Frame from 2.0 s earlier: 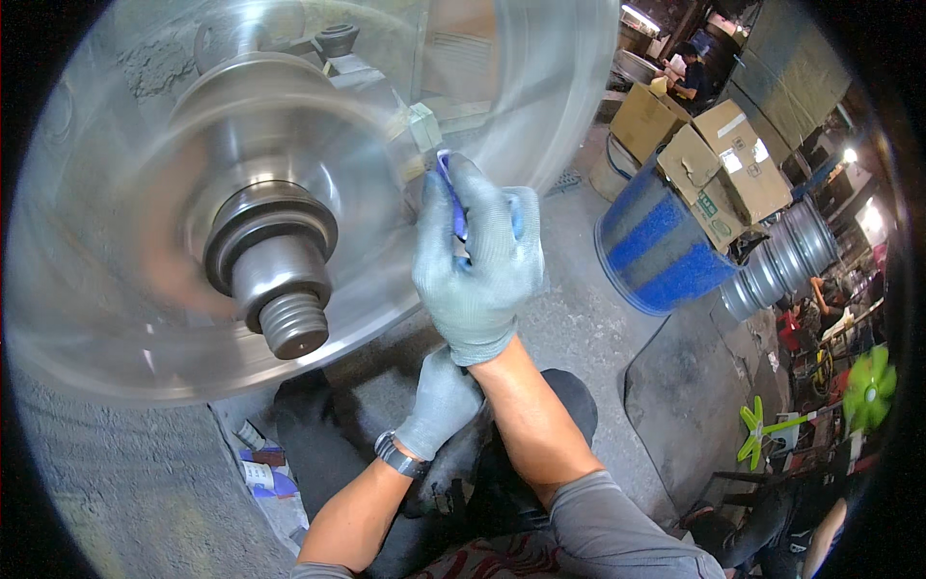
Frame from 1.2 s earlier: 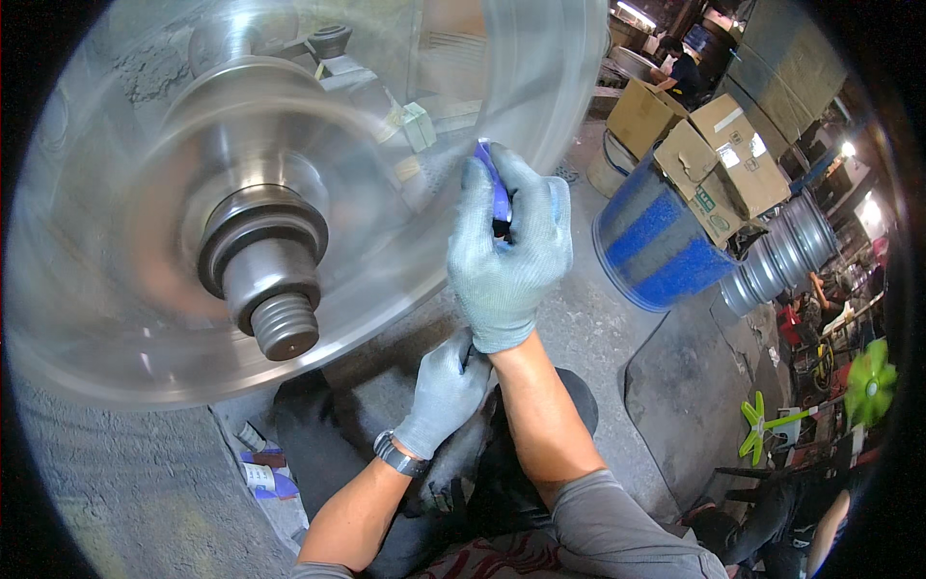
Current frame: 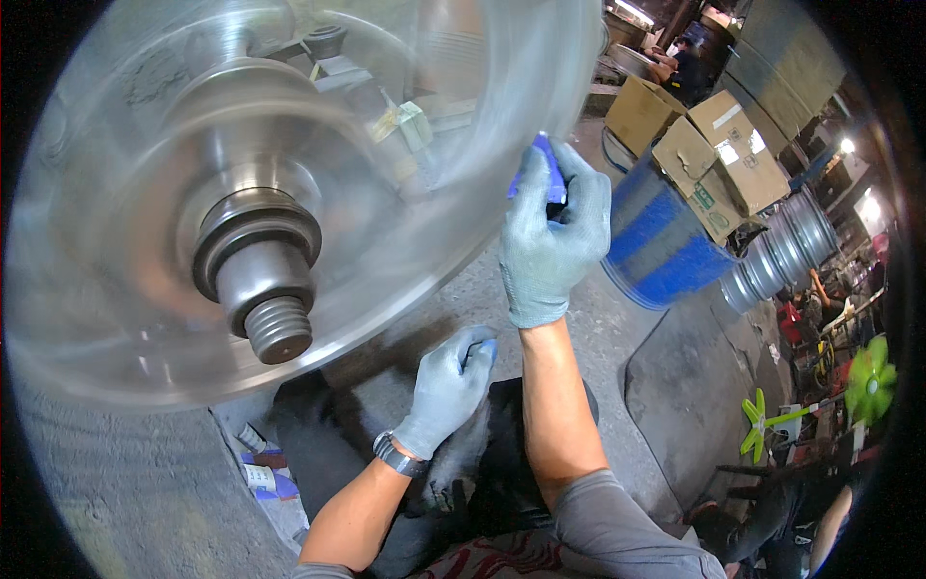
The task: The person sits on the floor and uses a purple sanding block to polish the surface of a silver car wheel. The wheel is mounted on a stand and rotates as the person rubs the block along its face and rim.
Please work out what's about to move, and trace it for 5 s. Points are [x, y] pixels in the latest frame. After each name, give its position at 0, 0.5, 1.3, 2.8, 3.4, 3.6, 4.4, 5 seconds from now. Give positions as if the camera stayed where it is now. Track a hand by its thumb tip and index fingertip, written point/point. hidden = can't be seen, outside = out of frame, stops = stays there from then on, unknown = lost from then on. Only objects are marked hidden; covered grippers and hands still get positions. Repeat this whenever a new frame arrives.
purple folded sandpaper: [553, 174] [563, 172] [587, 161] [549, 177] [521, 184] [512, 185] [469, 195] [491, 188]
right hand: [535, 153]/[550, 144] [548, 157]/[557, 147] [570, 152]/[578, 141] [531, 161]/[540, 148] [502, 164]/[519, 148] [493, 169]/[504, 150] [453, 174]/[461, 152] [469, 172]/[482, 147]

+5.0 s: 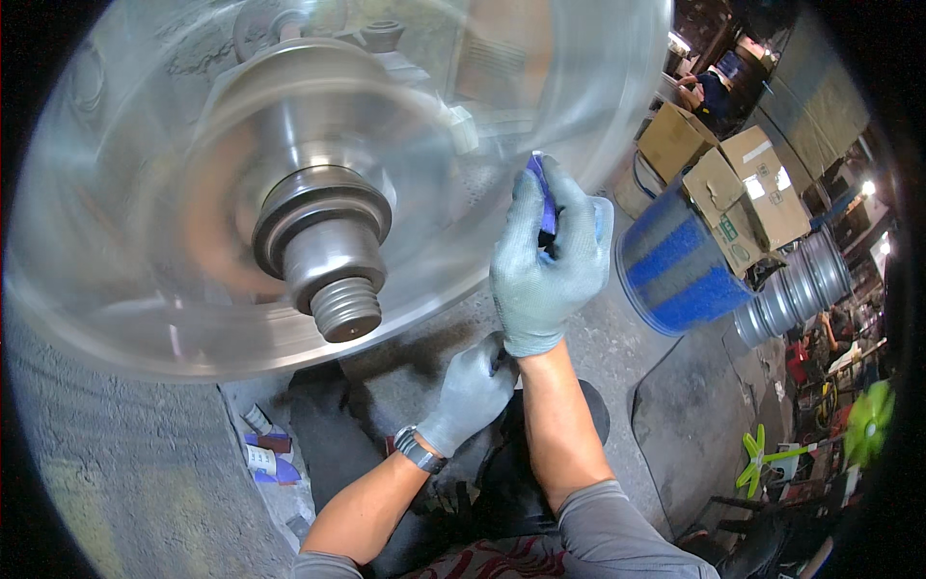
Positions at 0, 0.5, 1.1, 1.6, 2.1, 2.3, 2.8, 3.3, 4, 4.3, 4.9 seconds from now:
purple folded sandpaper: [546, 200] [567, 198] [596, 194] [609, 190] [622, 187] [628, 187] [612, 205] [564, 292] [517, 312] [518, 318] [502, 324]
left hand: [508, 362]/[507, 349] [515, 355]/[514, 345] [514, 351]/[514, 342] [513, 352]/[515, 343] [513, 353]/[515, 344] [514, 353]/[515, 343] [519, 355]/[520, 341] [537, 357]/[530, 308] [509, 334]/[502, 324] [498, 333]/[490, 311] [497, 326]/[496, 303]
right hand: [526, 182]/[542, 160] [549, 181]/[563, 159] [577, 176]/[589, 166] [595, 179]/[603, 168] [612, 176]/[621, 167] [614, 173]/[621, 166] [635, 201]/[630, 182] [597, 303]/[569, 239] [525, 321]/[515, 306] [531, 321]/[525, 295] [518, 305]/[519, 288]

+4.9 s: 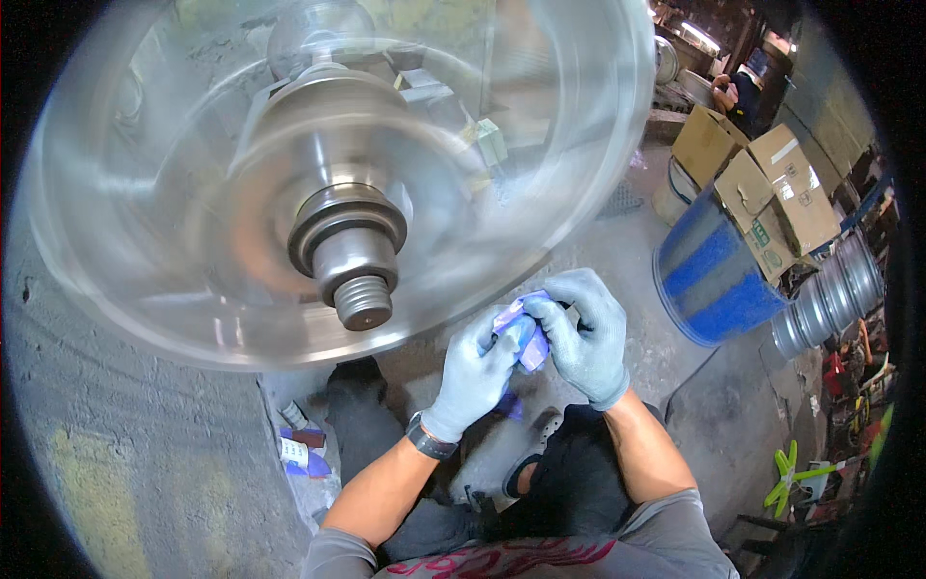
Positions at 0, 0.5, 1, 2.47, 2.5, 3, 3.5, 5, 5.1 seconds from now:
purple folded sandpaper: [524, 327] [492, 273] [468, 258] [440, 257] [440, 257] [440, 258] [447, 260] [459, 263] [460, 263]
left hand: [519, 330]/[521, 308] [489, 301]/[504, 290] [470, 281]/[489, 271] [447, 285]/[451, 263] [446, 284]/[449, 263] [446, 285]/[447, 258] [450, 286]/[462, 264] [462, 287]/[480, 278] [462, 287]/[482, 280]
right hand: [537, 308]/[538, 293] [532, 338]/[499, 277] [508, 310]/[482, 244] [491, 308]/[447, 246] [490, 307]/[446, 246] [487, 306]/[447, 248] [492, 310]/[456, 248] [507, 317]/[472, 258] [505, 316]/[472, 258]

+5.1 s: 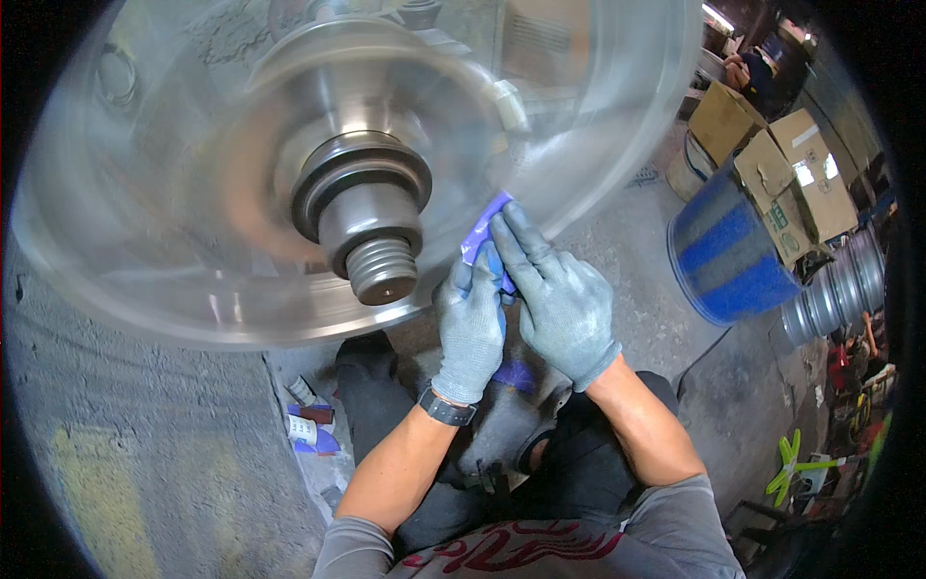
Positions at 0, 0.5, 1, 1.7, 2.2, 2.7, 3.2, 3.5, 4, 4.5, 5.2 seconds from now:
left hand: [484, 254]/[504, 247] [489, 259]/[498, 239] [485, 259]/[498, 245] [478, 259]/[491, 244] [480, 254]/[497, 241] [489, 256]/[493, 231] [492, 260]/[496, 236] [489, 262]/[501, 243] [492, 260]/[502, 242] [489, 260]/[504, 250] [484, 258]/[498, 242]

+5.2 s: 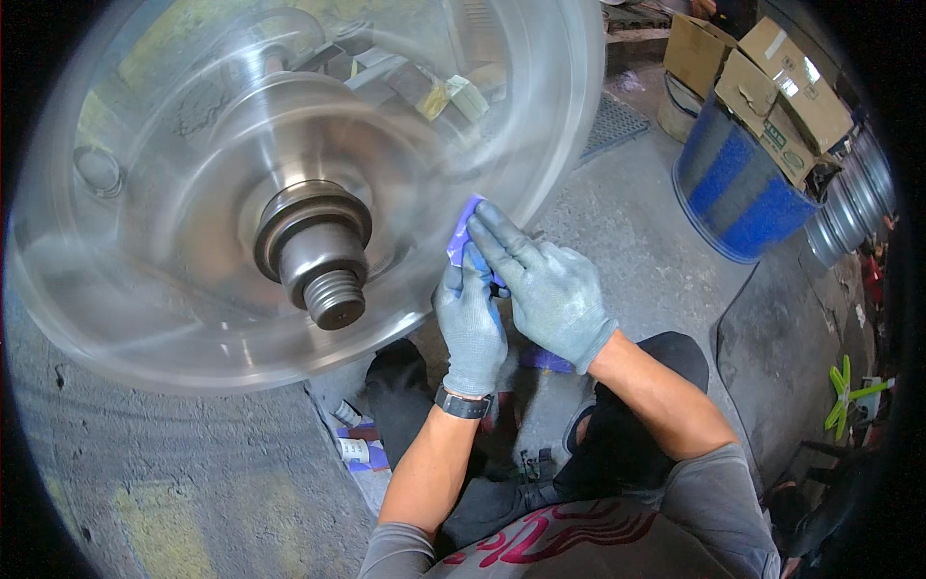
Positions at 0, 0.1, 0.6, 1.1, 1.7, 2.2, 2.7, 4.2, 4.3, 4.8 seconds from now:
purple folded sandpaper: [460, 232] [459, 231] [452, 234] [448, 233] [459, 234] [466, 233] [470, 233] [482, 237] stops
left hand: [470, 255]/[483, 236] [466, 256]/[482, 239] [461, 255]/[480, 243] [453, 258]/[470, 241] [465, 256]/[480, 238] [474, 254]/[485, 236] [477, 252]/[500, 247] [489, 254]/[507, 244] [490, 254]/[506, 242] [483, 257]/[497, 244]
right hand: [514, 282]/[474, 224] [513, 281]/[472, 223] [511, 280]/[466, 228] [503, 284]/[460, 227] [514, 281]/[475, 231] [516, 286]/[478, 225] [518, 286]/[482, 224] [529, 293]/[494, 228] [531, 293]/[496, 229] [523, 286]/[490, 232]

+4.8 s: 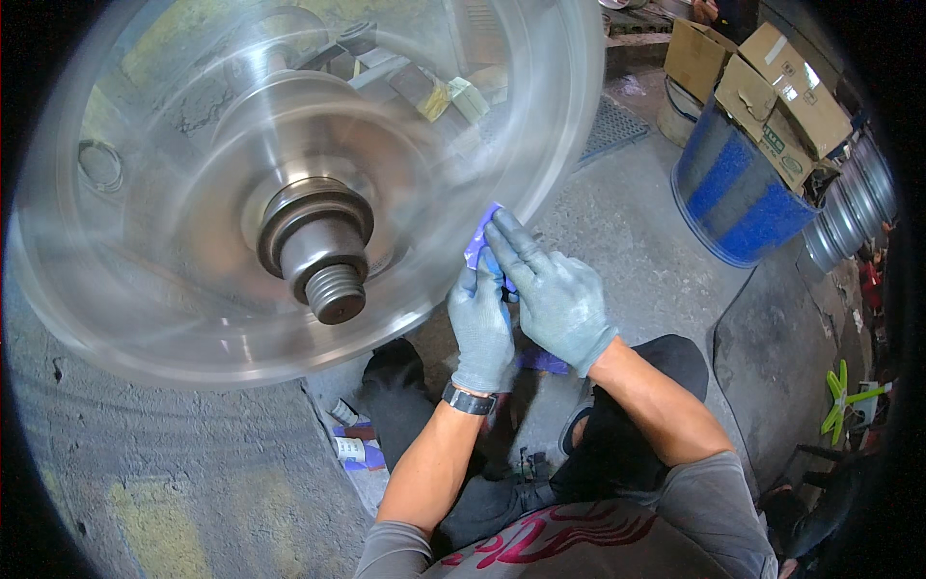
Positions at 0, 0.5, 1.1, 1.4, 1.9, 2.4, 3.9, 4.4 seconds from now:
purple folded sandpaper: [479, 236] [464, 237] [451, 235] [445, 232] [455, 235] [464, 235] [488, 236] [494, 238]
left hand: [484, 257]/[498, 245] [472, 255]/[485, 240] [455, 257]/[474, 245] [451, 255]/[465, 241] [463, 256]/[477, 240] [471, 258]/[481, 237] [495, 255]/[506, 241] [499, 255]/[507, 237]
right hand: [523, 285]/[491, 231] [513, 287]/[477, 230] [500, 284]/[463, 225] [495, 282]/[455, 226] [506, 284]/[469, 231] [515, 285]/[477, 232] [528, 291]/[498, 229] [532, 289]/[505, 232]

